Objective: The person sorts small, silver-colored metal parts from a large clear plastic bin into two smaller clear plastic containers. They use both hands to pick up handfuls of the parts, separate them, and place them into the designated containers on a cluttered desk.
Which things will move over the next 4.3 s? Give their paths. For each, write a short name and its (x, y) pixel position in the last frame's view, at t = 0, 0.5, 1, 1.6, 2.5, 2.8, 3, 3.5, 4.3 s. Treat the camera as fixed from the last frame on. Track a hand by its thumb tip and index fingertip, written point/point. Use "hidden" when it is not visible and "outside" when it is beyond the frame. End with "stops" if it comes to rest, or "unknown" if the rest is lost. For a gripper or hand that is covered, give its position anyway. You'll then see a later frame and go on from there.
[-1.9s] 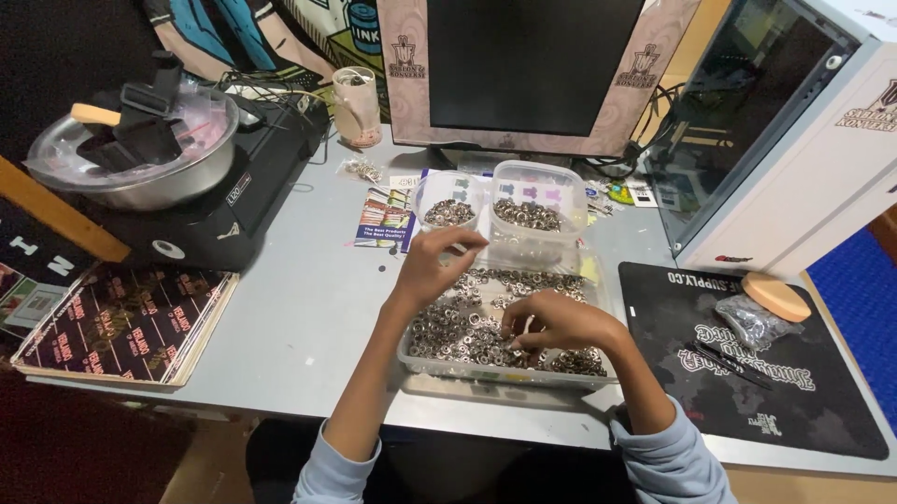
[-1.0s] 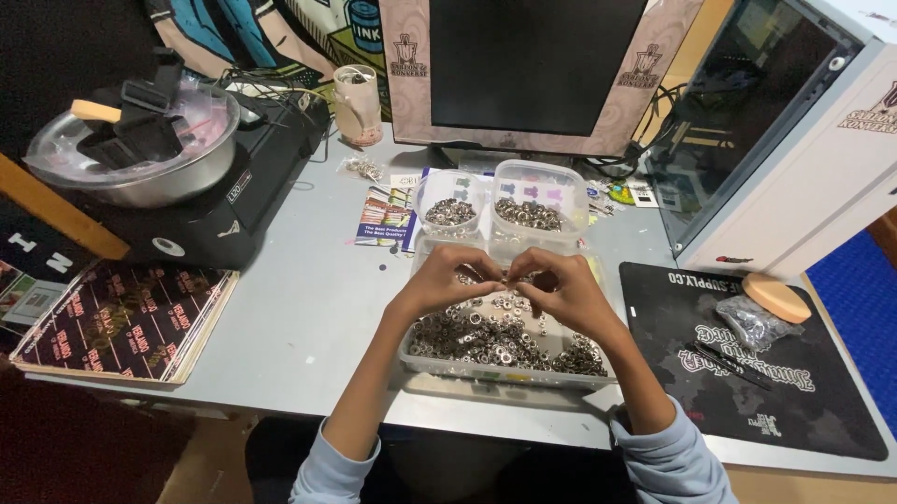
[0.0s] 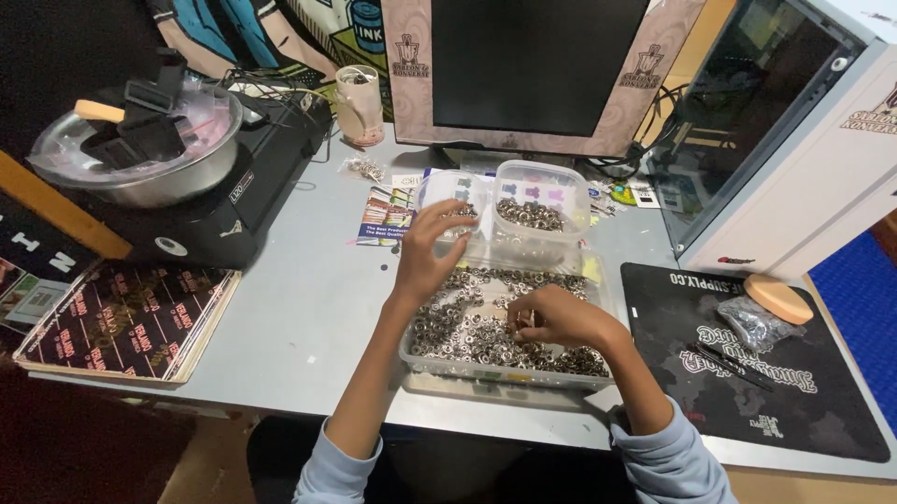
small silver metal part: (516, 330) (505, 286) (487, 257) hidden hidden hidden hidden hidden hidden
small silver metal part: hidden hidden hidden (518, 325) (491, 264) hidden hidden hidden hidden
small silver metal part: hidden hidden hidden hidden hidden hidden hidden (532, 327) (503, 292)
left hand: (466, 234)/(476, 220) (502, 296)/(502, 281) (489, 265)/(477, 262) (469, 236)/(469, 211) (489, 269)/(494, 258) (453, 224)/(457, 200) (459, 233)/(465, 196) (490, 273)/(496, 261) (500, 303)/(508, 275)
right hand: (515, 340)/(506, 329) (513, 293)/(507, 285) (509, 333)/(500, 313) (519, 332)/(509, 322) (510, 306)/(502, 296) (509, 356)/(496, 335) (516, 363)/(506, 342) (534, 334)/(528, 325) (510, 296)/(505, 295)

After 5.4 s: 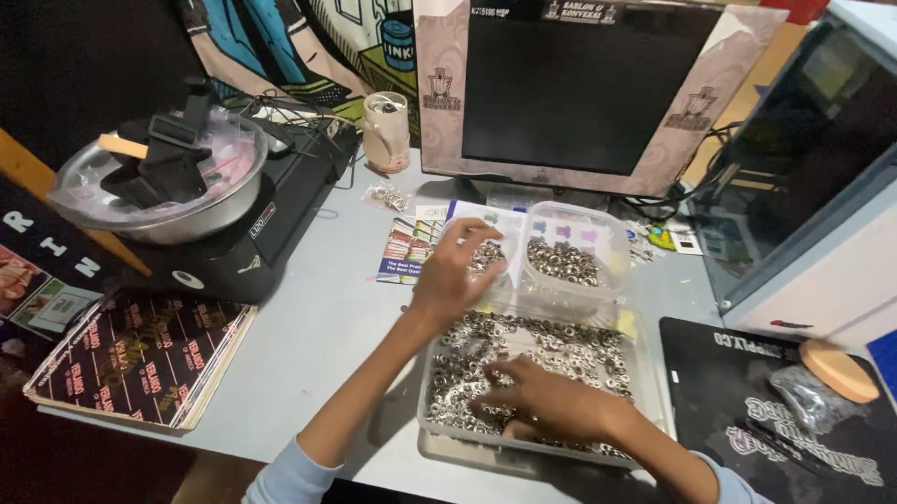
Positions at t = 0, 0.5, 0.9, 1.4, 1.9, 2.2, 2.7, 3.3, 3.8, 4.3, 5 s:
small silver metal part: hidden hidden (540, 302) (527, 275) (525, 287) (526, 296) (527, 300) (525, 289) (527, 291) (528, 300) (564, 274)
left hand: (503, 261)/(499, 237) (527, 311)/(537, 303) (538, 298)/(537, 289) (526, 277)/(521, 273) (525, 298)/(518, 281) (524, 302)/(517, 280) (525, 308)/(524, 276) (526, 301)/(526, 276) (525, 289)/(523, 279) (527, 305)/(530, 280) (503, 348)/(504, 340)
right hand: (510, 428)/(473, 406) (588, 374)/(573, 385) (539, 311)/(528, 305) (532, 300)/(524, 283) (533, 308)/(522, 276) (529, 310)/(527, 288) (529, 308)/(524, 299) (556, 295)/(546, 281) (540, 312)/(528, 305) (533, 307)/(523, 294) (569, 291)/(563, 272)

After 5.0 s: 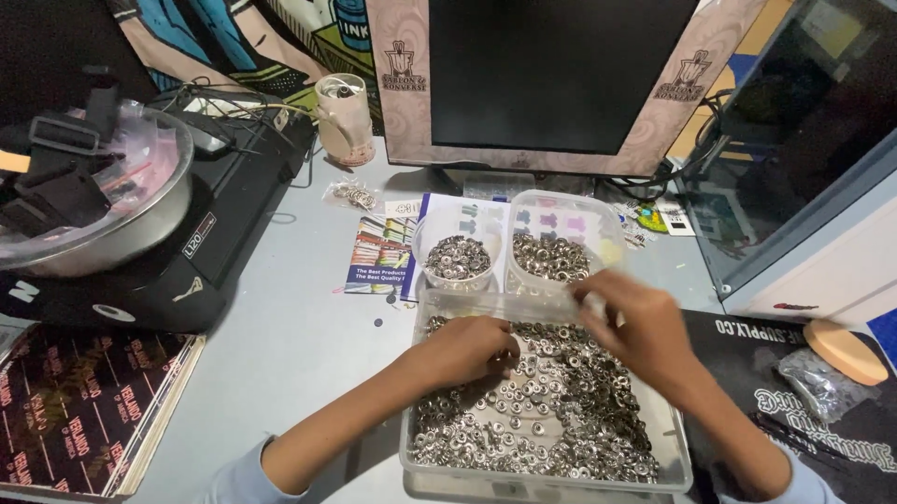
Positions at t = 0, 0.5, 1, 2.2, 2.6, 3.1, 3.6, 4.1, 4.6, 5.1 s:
small silver metal part: hidden hidden (522, 339) (533, 326) (491, 272) hidden hidden hidden hidden hidden
small silver metal part: hidden hidden hidden hidden hidden hidden (529, 379) (536, 336) (539, 329) (539, 325)
left hand: (503, 374)/(504, 363) (505, 369)/(508, 369) (512, 350)/(518, 338) (521, 328)/(524, 323) (488, 279)/(494, 272) (494, 271)/(500, 257) (523, 319)/(529, 313) (527, 319)/(535, 309) (533, 333)/(540, 312) (530, 327)/(535, 298)
right hand: (580, 311)/(572, 289) (546, 368)/(533, 358) (546, 364)/(536, 356) (543, 337)/(541, 323) (549, 360)/(539, 341) (579, 423)/(585, 417) (529, 383)/(510, 356) (534, 355)/(531, 334) (535, 338)/(534, 324) (540, 329)/(535, 318)

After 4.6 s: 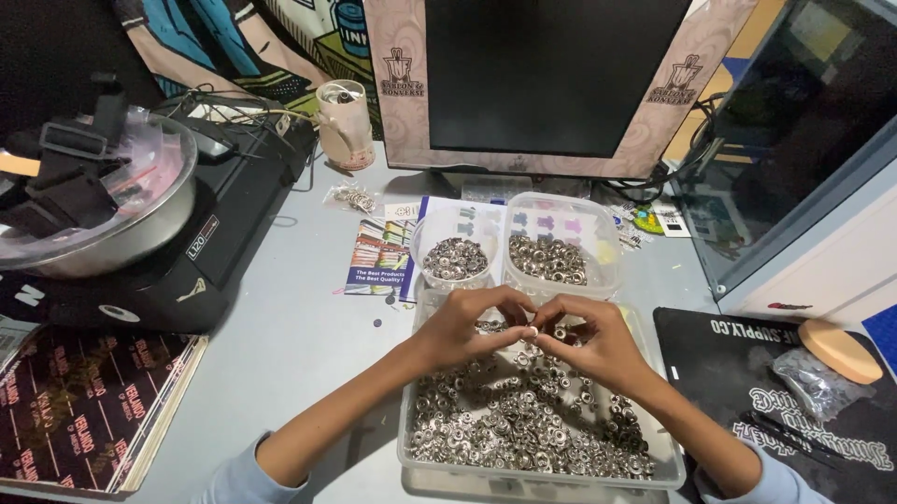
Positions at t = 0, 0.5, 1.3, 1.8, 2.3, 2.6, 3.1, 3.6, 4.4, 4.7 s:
small silver metal part: (534, 329) (533, 324) (469, 254) hidden hidden hidden hidden hidden hidden hidden
small silver metal part: hidden hidden (540, 312) (538, 319) (530, 327) (476, 263) hidden hidden hidden hidden
small silver metal part: hidden hidden hidden hidden hidden hidden hidden (530, 335) (529, 333) (512, 312)
left hand: (528, 333)/(535, 312) (524, 326)/(530, 299) (463, 256)/(472, 248) (524, 332)/(539, 311) (518, 328)/(531, 323) (474, 272)/(477, 264) (479, 270)/(480, 259) (525, 331)/(528, 317) (526, 341)/(530, 316) (510, 324)/(512, 305)
right hand: (530, 337)/(529, 323) (535, 329)/(530, 318) (549, 317)/(535, 311) (539, 320)/(532, 322) (534, 326)/(523, 326) (530, 361)/(518, 356) (515, 403)/(511, 385) (536, 350)/(527, 333) (536, 344)/(527, 333) (535, 345)/(521, 330)

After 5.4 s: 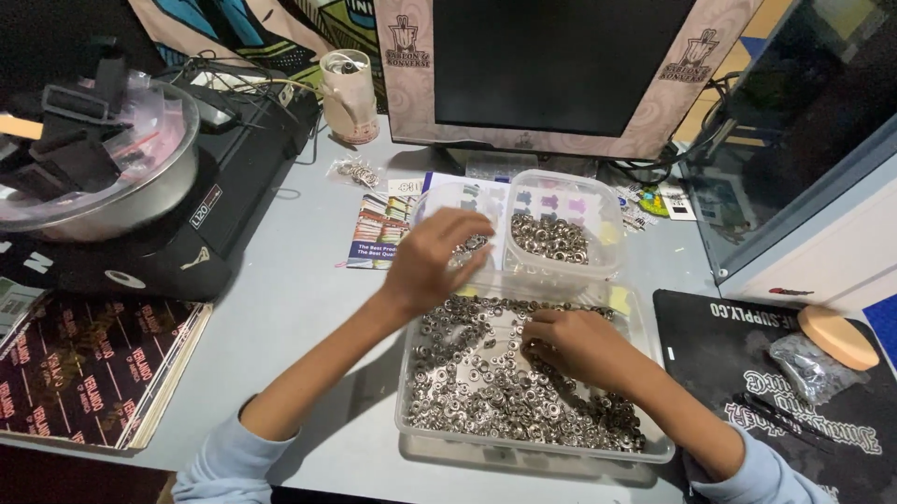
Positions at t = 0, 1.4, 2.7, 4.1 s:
left hand: (487, 247)/(493, 233) (463, 222)/(467, 211) (511, 322)/(515, 309) (517, 310)/(528, 285)
right hand: (539, 349)/(522, 338) (532, 351)/(530, 335) (530, 324)/(520, 314) (551, 340)/(530, 315)

